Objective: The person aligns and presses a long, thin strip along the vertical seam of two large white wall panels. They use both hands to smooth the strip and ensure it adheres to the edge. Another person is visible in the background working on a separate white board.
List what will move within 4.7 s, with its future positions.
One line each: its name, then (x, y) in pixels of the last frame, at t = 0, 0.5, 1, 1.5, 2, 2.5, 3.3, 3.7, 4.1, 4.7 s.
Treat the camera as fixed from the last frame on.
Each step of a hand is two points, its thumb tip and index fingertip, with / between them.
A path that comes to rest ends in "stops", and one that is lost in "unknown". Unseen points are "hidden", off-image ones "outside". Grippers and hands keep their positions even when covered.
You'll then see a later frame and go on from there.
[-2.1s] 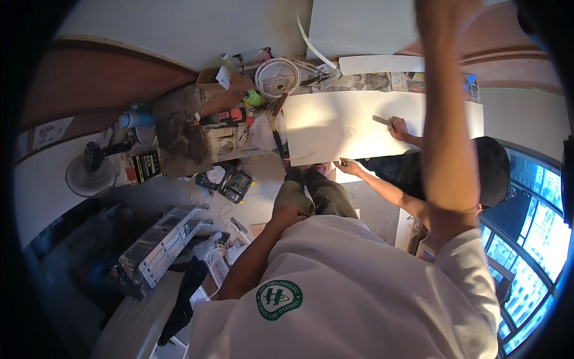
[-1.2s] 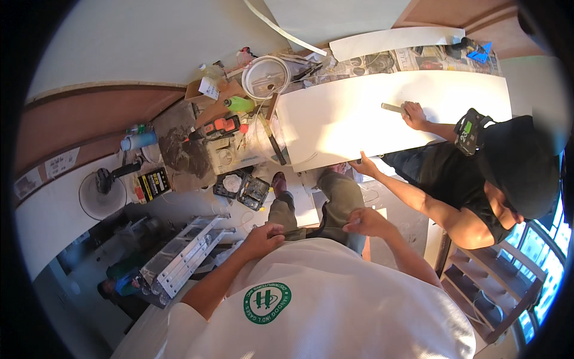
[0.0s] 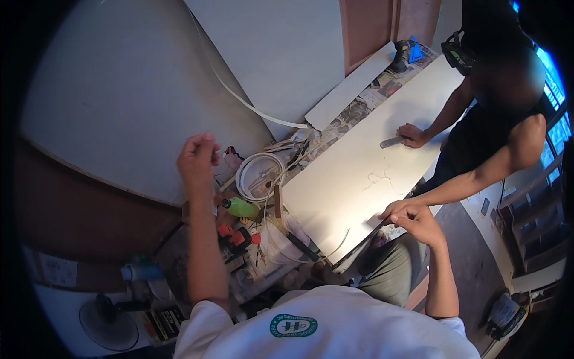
long thin white edge banding strip: (235, 95) (235, 95) (235, 95) (235, 95) (235, 95) (235, 95) (235, 95) (217, 82) stops
left hand: (207, 137)/(209, 137) (208, 105)/(207, 103) (260, 156)/(264, 148) (264, 159)/(272, 149) (267, 157)/(267, 154) (247, 149)/(244, 148) (184, 24)/(184, 26) (196, 10)/(196, 10) stops
right hand: (392, 219)/(395, 222) (422, 222)/(427, 225) (406, 238)/(412, 241) (405, 240)/(412, 244) (403, 241)/(410, 245) (399, 231)/(405, 234) (404, 229)/(409, 232) (407, 233)/(411, 236) (407, 230)/(411, 233) (405, 223)/(410, 225)

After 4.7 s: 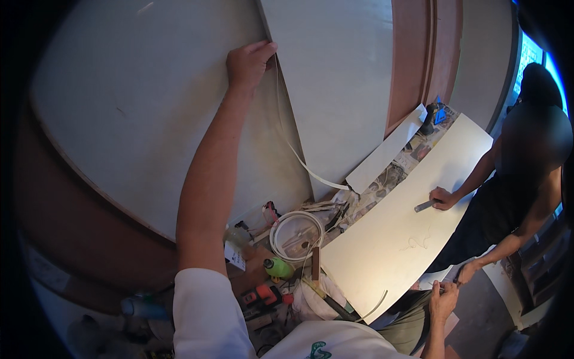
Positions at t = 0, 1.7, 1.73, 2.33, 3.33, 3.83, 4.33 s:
long thin white edge banding strip: (282, 131) (286, 42) (290, 36) (279, 32) (277, 35) (285, 56) (283, 55)
left hand: (275, 44)/(270, 43) (291, 40)/(289, 41) (292, 39)/(291, 41) (295, 38)/(289, 42) (292, 40)/(287, 42) (296, 61)/(292, 62) (292, 58)/(289, 61)
right hand: (437, 283)/(441, 284) (298, 15)/(311, 14) (301, 13)/(312, 12) (274, 19)/(266, 16) (280, 25)/(264, 23) (283, 45)/(278, 40) (279, 45)/(276, 41)

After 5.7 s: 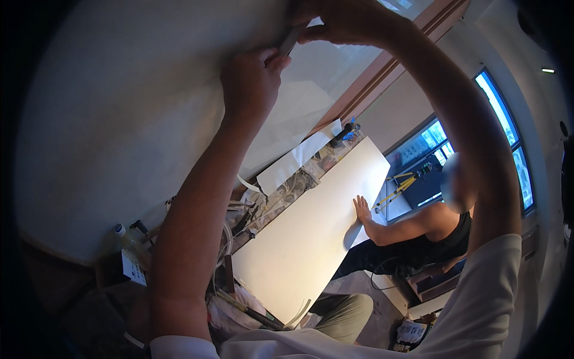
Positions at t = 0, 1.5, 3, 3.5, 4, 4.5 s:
long thin white edge banding strip: (286, 47) (283, 52) (234, 128) stops
left hand: (289, 57)/(274, 53) (289, 62)/(278, 56) (268, 55)/(256, 50) (267, 57)/(251, 50) (264, 62)/(253, 53) (264, 62)/(250, 54)
right hand: (303, 34)/(296, 24) (294, 45)/(289, 34) (352, 287)/(356, 285) (359, 294)/(361, 293) stops

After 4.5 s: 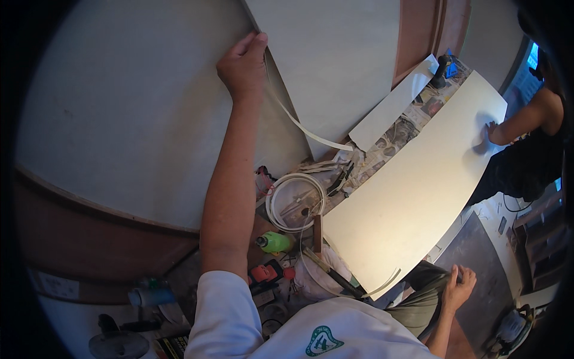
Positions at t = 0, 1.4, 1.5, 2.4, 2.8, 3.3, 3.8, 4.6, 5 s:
long thin white edge banding strip: (274, 97) (273, 31) (275, 42) (273, 40) stops
left hand: (263, 34)/(254, 34) (281, 36)/(274, 34) (281, 43)/(274, 40) (279, 42)/(272, 39) (281, 42)/(276, 39) (281, 42)/(275, 40) (281, 43)/(274, 41) (278, 48)/(274, 43) (281, 48)/(275, 42)
right hand: (456, 268)/(460, 268) (261, 3)/outside (264, 3)/outside (256, 5)/outside (272, 20)/outside (284, 30)/outside (283, 38)/(290, 31) (273, 39)/(295, 35) (274, 37)/(296, 33)

